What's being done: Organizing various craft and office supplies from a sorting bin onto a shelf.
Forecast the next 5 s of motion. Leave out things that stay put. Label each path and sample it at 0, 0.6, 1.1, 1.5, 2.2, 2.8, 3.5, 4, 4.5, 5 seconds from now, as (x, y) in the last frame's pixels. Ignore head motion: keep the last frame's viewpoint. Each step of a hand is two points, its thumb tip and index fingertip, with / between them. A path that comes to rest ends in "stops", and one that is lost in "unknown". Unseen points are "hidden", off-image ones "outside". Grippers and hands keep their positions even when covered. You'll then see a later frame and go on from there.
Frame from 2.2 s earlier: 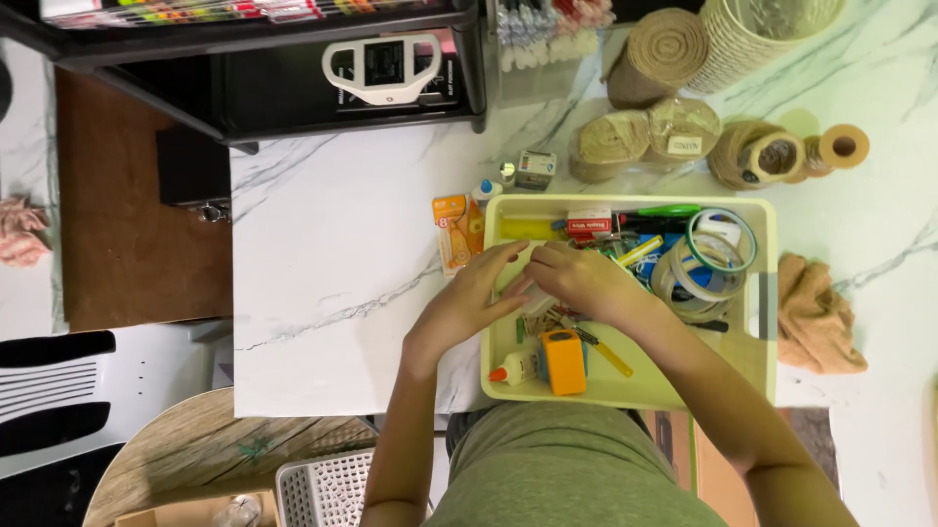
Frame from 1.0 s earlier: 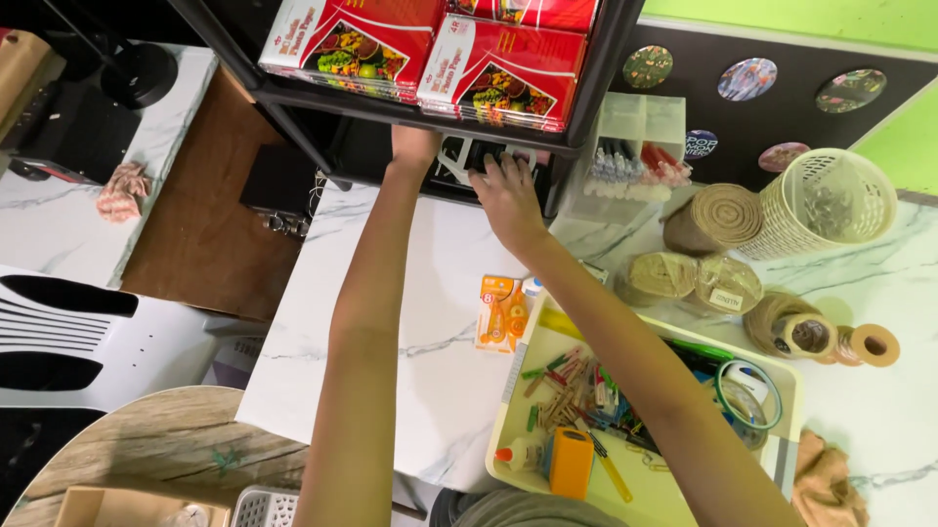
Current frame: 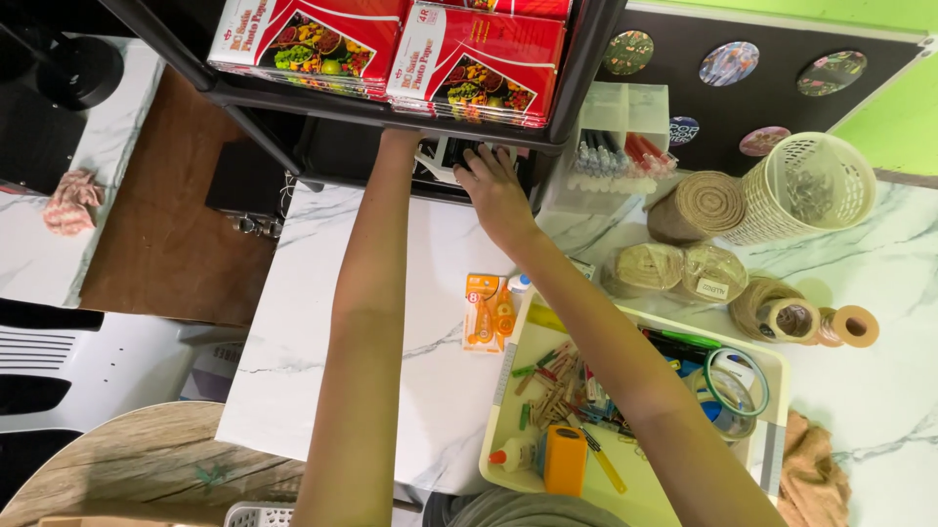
left hand: (441, 98)/(432, 63) (453, 85)/(441, 52) (445, 82)/(442, 51) (398, 63)/(420, 46) (404, 61)/(422, 39) (405, 75)/(417, 72) (421, 101)/(416, 72) (446, 108)/(431, 74) (505, 247)/(504, 215) (545, 445)/(565, 408)
right hand: (478, 185)/(459, 170) (475, 184)/(461, 168) (477, 184)/(465, 168) (474, 183)/(462, 167) (476, 185)/(463, 166) (474, 186)/(462, 166) (474, 191)/(460, 171) (473, 193)/(460, 173) (510, 308)/(501, 281) (588, 476)/(561, 440)

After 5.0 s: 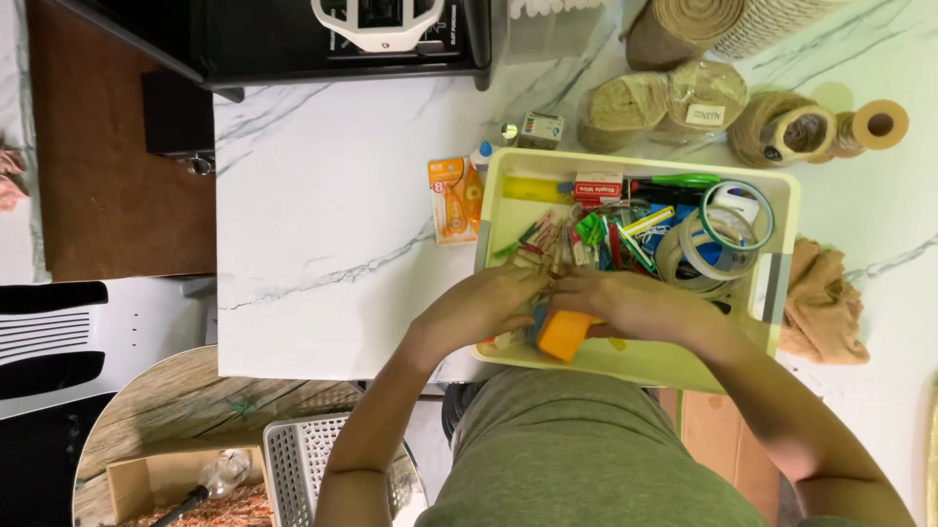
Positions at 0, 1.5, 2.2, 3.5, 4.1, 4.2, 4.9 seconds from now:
blue craft punch: (538, 318) (402, 173) (277, 27) (290, 32) (260, 28) stops
orange craft punch: (564, 332) (595, 339) (595, 339) (595, 339) (592, 319) (594, 320) (556, 249)
left hand: (535, 326)/(550, 284) (389, 189)/(379, 142) (285, 34)/(254, 31) (298, 65)/(282, 0) (485, 241)/(495, 217) (521, 271)/(535, 250) (531, 296)/(537, 237)
right hand: (585, 345)/(550, 318) (451, 167)/(439, 131) (455, 208)/(437, 182) (483, 229)/(463, 209) (599, 316)/(585, 285) (598, 316)/(604, 281) (556, 278)/(554, 222)

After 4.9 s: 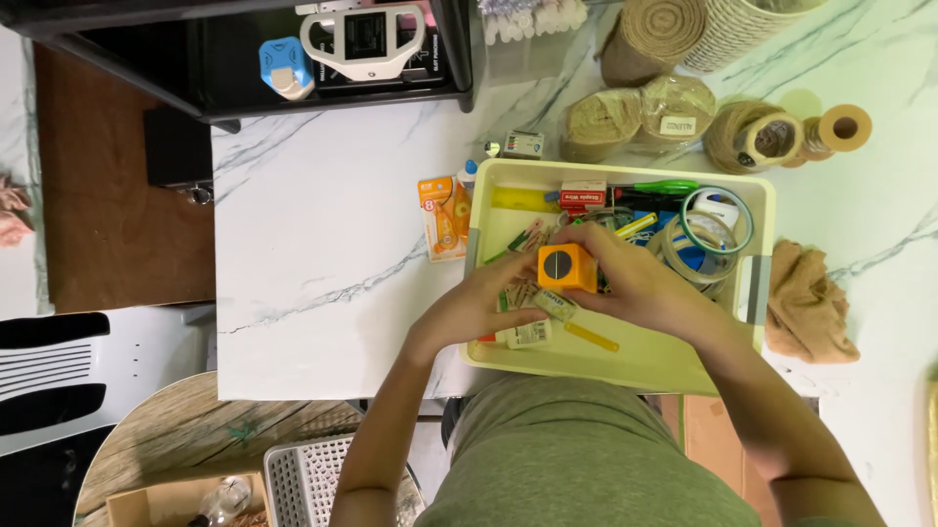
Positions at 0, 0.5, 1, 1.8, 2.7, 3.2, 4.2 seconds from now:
orange craft punch: (566, 268) (476, 260) (476, 264) (276, 122) hidden hidden (315, 12)
left hand: (541, 316)/(545, 259) (484, 284)/(463, 231) (484, 287)/(461, 234) (304, 135)/(260, 123) (295, 13)/outside (383, 145)/(374, 130) (550, 303)/(560, 246)
right hand: (565, 297)/(561, 243) (503, 284)/(481, 250) (509, 282)/(481, 262) (430, 260)/(400, 210) (438, 234)/(412, 197) (519, 234)/(509, 200) (608, 294)/(608, 252)

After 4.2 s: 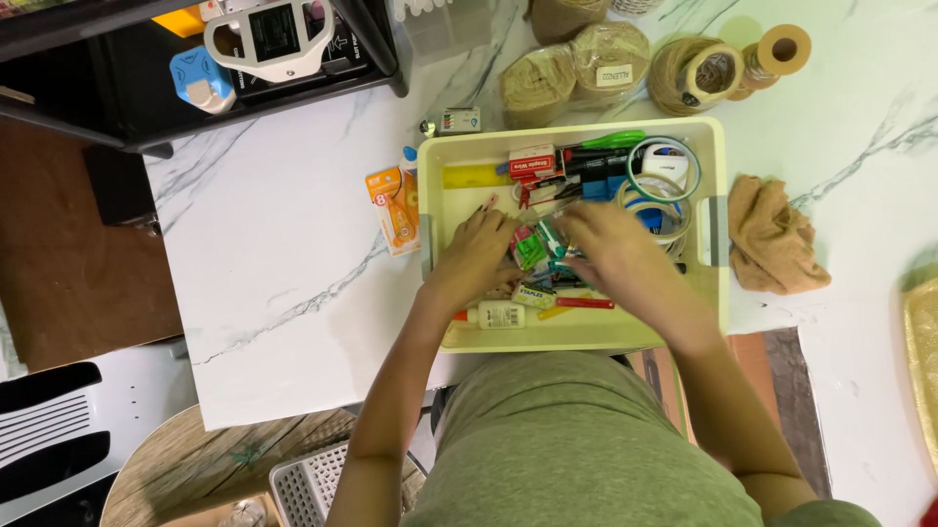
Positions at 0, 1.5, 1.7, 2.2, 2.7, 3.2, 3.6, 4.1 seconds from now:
red staple wire box: (532, 162) (532, 162) (532, 162) (532, 162) (532, 162) (532, 162) (506, 183) (529, 194)
thin green-edged tape roll: (664, 168) (652, 235) (652, 233) (625, 248) stops
beige tape rolls: (652, 215) (626, 293) (625, 296) (603, 302) stops
left hand: (518, 281)/(519, 221) (568, 272)/(568, 251) (543, 252)/(542, 225) (482, 264)/(486, 234) (498, 285)/(503, 242) (505, 307)/(500, 248) (494, 302)/(486, 251) (484, 286)/(485, 250)
right hand: (569, 265)/(560, 222) (608, 260)/(623, 243) (596, 254)/(593, 229) (555, 229)/(539, 197) (519, 305)/(507, 273) (538, 207)/(537, 190) (525, 192)/(491, 167) (543, 188)/(516, 170)

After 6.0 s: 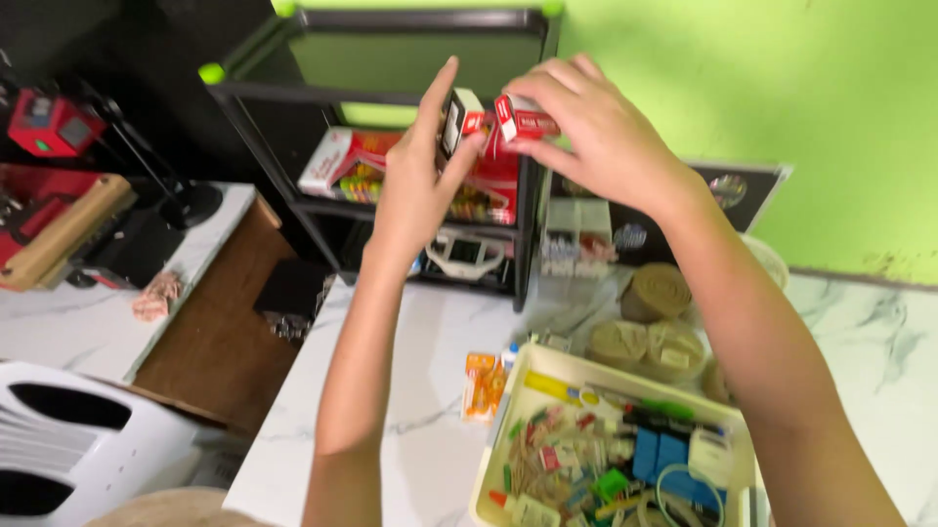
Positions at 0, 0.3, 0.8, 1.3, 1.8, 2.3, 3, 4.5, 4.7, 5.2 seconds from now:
red staple wire box: (526, 120) (509, 60) (503, 75) (503, 74) (505, 88) (505, 100) (498, 98) hidden hidden hidden
black, white and red staple box: (466, 123) (468, 50) (461, 74) (474, 71) (479, 79) (480, 86) (481, 95) hidden hidden hidden
left hand: (483, 138)/(448, 60) (479, 65)/(464, 22) (455, 68)/(462, 31) (464, 81)/(474, 46) (479, 94)/(491, 79) (482, 104)/(484, 97) (471, 101)/(491, 96) (538, 364)/(547, 343) (540, 431)/(547, 415) (539, 480)/(546, 453)
right hand: (516, 151)/(515, 95) (524, 81)/(490, 51) (502, 60)/(487, 52) (496, 95)/(498, 73) (514, 71)/(509, 70) (511, 86)/(507, 73) (510, 89)/(506, 84) (560, 359)/(560, 335) (589, 425)/(572, 400) (573, 473)/(569, 464)

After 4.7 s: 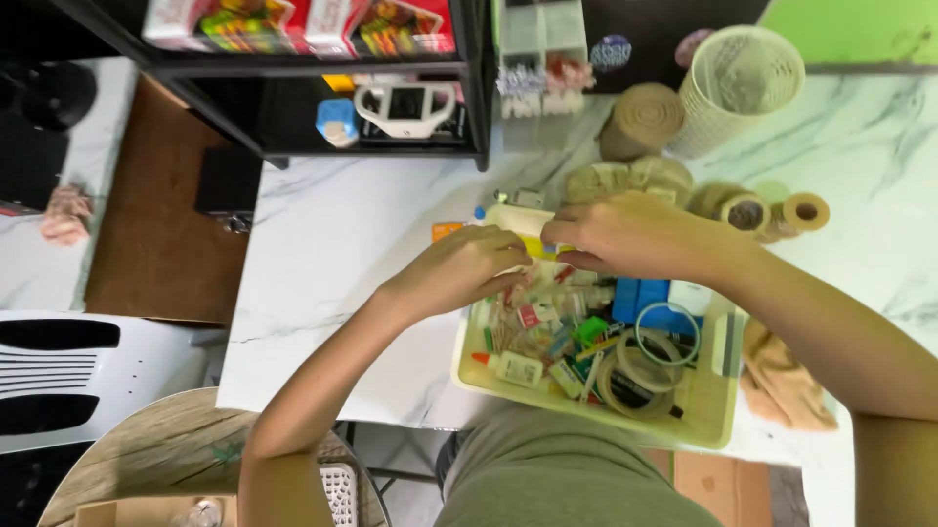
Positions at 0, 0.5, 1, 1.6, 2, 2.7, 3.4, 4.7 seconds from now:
small pink and white box: (535, 315) (535, 315) (532, 307) (524, 266) (403, 71) outside outside outside
small yellow and white box: (566, 378) (566, 378) (558, 337) (548, 286) (466, 95) outside outside outside
left hand: (518, 284)/(524, 267) (527, 329)/(532, 304) (522, 328)/(523, 297) (521, 286)/(514, 266) (406, 108)/outside outside outside outside
right hand: (568, 269)/(549, 246) (560, 317)/(555, 309) (558, 379)/(559, 373) (551, 305)/(550, 283) (479, 90)/(451, 36) outside outside outside

